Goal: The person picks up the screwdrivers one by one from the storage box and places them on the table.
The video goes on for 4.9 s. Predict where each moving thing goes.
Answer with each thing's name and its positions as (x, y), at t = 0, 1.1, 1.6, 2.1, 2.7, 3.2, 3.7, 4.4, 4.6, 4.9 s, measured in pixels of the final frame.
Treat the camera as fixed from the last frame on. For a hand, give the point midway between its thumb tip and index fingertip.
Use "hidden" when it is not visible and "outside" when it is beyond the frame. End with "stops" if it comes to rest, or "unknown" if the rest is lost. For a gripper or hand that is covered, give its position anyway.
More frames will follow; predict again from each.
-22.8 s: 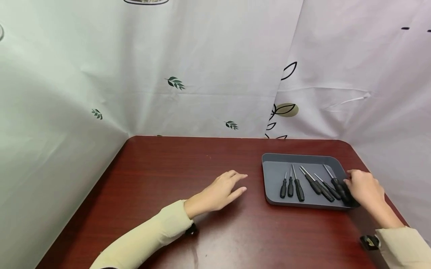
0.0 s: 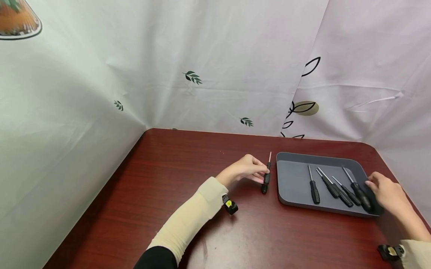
small black-handled screwdriver: (268, 170) (256, 170) (253, 172) (252, 174) (252, 177) (252, 178) (251, 179) (250, 178) (253, 179) (257, 181)
left hand: (266, 174) (254, 172) (251, 175) (251, 177) (251, 180) (251, 181) (251, 181) (250, 180) stops

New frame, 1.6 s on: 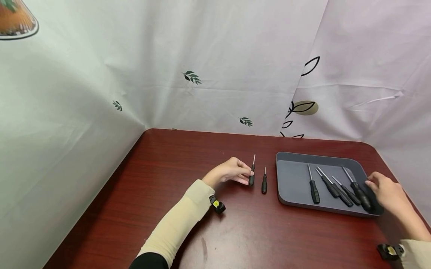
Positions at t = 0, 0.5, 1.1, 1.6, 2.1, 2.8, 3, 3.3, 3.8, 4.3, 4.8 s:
small black-handled screwdriver: (253, 173) (252, 175) (252, 177) (251, 178) (251, 179) (250, 179) (252, 179) (256, 182) stops
left hand: (250, 175) (250, 177) (250, 180) (250, 181) (250, 182) (249, 180) (248, 179) (249, 177) (253, 176) (264, 177) (272, 178)

